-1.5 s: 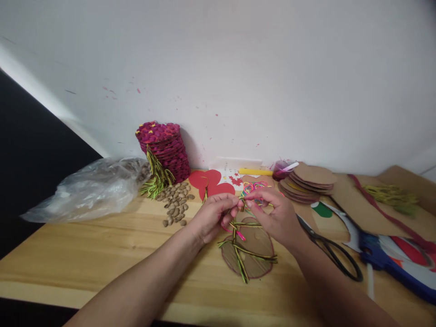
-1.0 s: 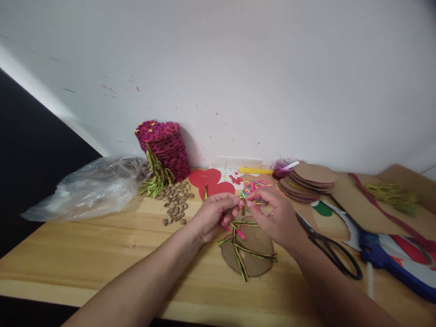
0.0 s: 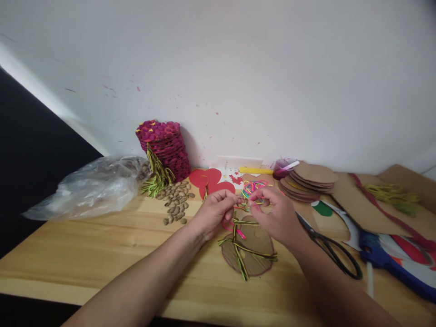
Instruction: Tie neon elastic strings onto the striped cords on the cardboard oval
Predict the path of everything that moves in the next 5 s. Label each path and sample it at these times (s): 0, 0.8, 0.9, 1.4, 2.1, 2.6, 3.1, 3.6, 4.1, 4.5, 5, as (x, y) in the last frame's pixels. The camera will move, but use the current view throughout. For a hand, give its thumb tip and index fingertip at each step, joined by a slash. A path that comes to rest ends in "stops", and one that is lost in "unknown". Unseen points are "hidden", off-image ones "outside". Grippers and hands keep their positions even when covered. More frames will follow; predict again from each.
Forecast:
small bundle of yellow-black striped cords: (240, 206) (238, 206) (237, 205) (236, 207) (242, 206) (233, 195) (239, 211) (239, 210) (248, 217) (244, 222) (247, 209)
left hand: (240, 198)/(238, 203) (242, 201)/(237, 205) (240, 199)/(237, 204) (240, 199)/(237, 205) (245, 202)/(242, 207) (235, 195)/(243, 191) (245, 210)/(244, 210) (238, 206)/(240, 215) (241, 202)/(246, 204) (242, 197)/(244, 199) (245, 200)/(249, 207)
right hand: (254, 203)/(252, 203) (255, 192)/(256, 195) (259, 187)/(256, 192) (242, 208)/(242, 204) (279, 182)/(278, 187) (255, 196)/(254, 203) (250, 200)/(249, 205) (245, 202)/(245, 205) (242, 204)/(245, 207) (245, 202)/(247, 205) (248, 195)/(247, 199)

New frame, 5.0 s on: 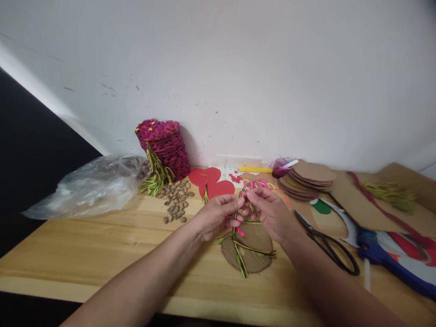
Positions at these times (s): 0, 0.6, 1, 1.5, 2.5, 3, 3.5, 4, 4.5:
small bundle of yellow-black striped cords: (247, 206) (245, 212) (246, 206) (249, 203) (249, 202) (247, 207) (252, 204) (254, 205) (253, 218)
left hand: (245, 198)/(248, 205) (250, 207)/(248, 206) (250, 206)/(254, 210) (250, 205)/(253, 211) (248, 199)/(247, 207) (250, 200)/(248, 211) (252, 205)/(249, 211) (254, 212)/(256, 217) (258, 230)/(261, 227)
right hand: (247, 193)/(247, 197) (247, 195)/(249, 199) (251, 193)/(254, 196) (256, 189)/(257, 194) (267, 179)/(264, 184) (244, 197)/(239, 200) (255, 186)/(252, 191) (260, 185)/(259, 189) (256, 186)/(257, 191)

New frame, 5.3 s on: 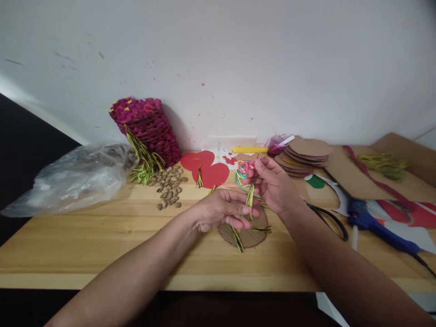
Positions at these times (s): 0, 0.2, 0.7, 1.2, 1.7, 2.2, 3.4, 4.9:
small bundle of yellow-black striped cords: (250, 197) (250, 197) (250, 196) (250, 201) (251, 195) (251, 192) (233, 191) (236, 197)
left hand: (253, 212)/(259, 203) (254, 212)/(258, 204) (252, 210)/(255, 203) (249, 195)/(257, 202) (255, 207)/(254, 211) (254, 201)/(254, 208) (240, 177)/(243, 190) (241, 181)/(240, 187)
right hand: (255, 161)/(253, 165) (255, 161)/(254, 165) (259, 158)/(259, 163) (258, 158)/(259, 163) (261, 155)/(261, 162) (277, 150)/(273, 157) (242, 180)/(243, 188) (250, 168)/(250, 172)

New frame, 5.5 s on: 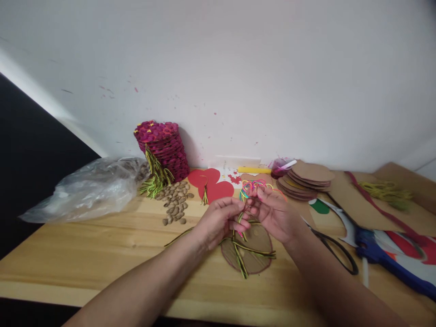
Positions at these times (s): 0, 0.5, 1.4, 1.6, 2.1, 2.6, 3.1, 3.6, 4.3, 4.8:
small bundle of yellow-black striped cords: (241, 217) (241, 218) (245, 213) (245, 213) (239, 203) (241, 204) (242, 205) hidden hidden (243, 204)
left hand: (248, 204)/(246, 209) (248, 204)/(249, 210) (251, 206)/(246, 208) (250, 207)/(245, 208) (239, 194)/(234, 195) (243, 198)/(237, 201) (240, 204)/(243, 206) (239, 204)/(243, 205) (239, 203)/(244, 204) (244, 203)/(242, 201)
right hand: (256, 190)/(254, 194) (256, 189)/(253, 194) (254, 191)/(252, 195) (258, 186)/(256, 188) (244, 197)/(245, 211) (248, 195)/(245, 196) (243, 197)/(243, 202) (243, 199)/(246, 200) (242, 201)/(245, 205) (245, 203)/(249, 208)

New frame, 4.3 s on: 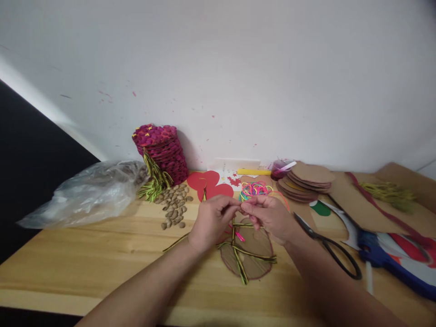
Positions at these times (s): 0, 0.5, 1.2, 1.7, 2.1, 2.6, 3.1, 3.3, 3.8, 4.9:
small bundle of yellow-black striped cords: hidden (243, 207) (239, 212) (236, 216) (238, 215) (230, 214) (231, 220) (233, 220) (246, 211) (243, 211)
left hand: (238, 206)/(243, 207) (244, 207)/(242, 204) (246, 208)/(242, 203) (231, 190)/(235, 202) (245, 204)/(240, 203) (226, 189)/(224, 197) (227, 190)/(227, 199) (234, 197)/(231, 204) (253, 216)/(246, 217) (248, 206)/(243, 209)
right hand: (241, 204)/(245, 208) (244, 206)/(248, 211) (245, 202)/(247, 208) (244, 204)/(247, 210) (244, 203)/(246, 210) (242, 204)/(248, 213) (244, 202)/(245, 211) (235, 213)/(235, 214) (249, 196)/(250, 202) (243, 200)/(241, 205)

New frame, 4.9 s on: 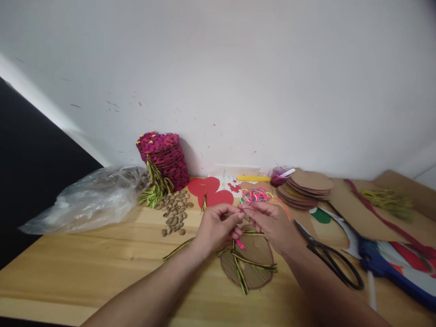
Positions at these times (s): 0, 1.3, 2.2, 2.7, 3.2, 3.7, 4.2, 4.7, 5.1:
small bundle of yellow-black striped cords: (243, 218) hidden (234, 222) (232, 233) (232, 227) (240, 218) (239, 220) (242, 220) (242, 217)
left hand: (248, 213)/(243, 216) (249, 217)/(242, 225) (240, 208)/(235, 210) (238, 206)/(229, 211) (237, 204)/(233, 210) (244, 211)/(244, 222) (243, 218)/(239, 225) (246, 223)/(245, 223) (244, 219)/(245, 217)
right hand: (243, 207)/(241, 212) (242, 214)/(240, 215) (254, 200)/(248, 205) (241, 211)/(238, 217) (248, 203)/(244, 208) (245, 205)/(242, 210) (243, 210)/(238, 214) (242, 208)/(239, 213) (242, 206)/(239, 210)

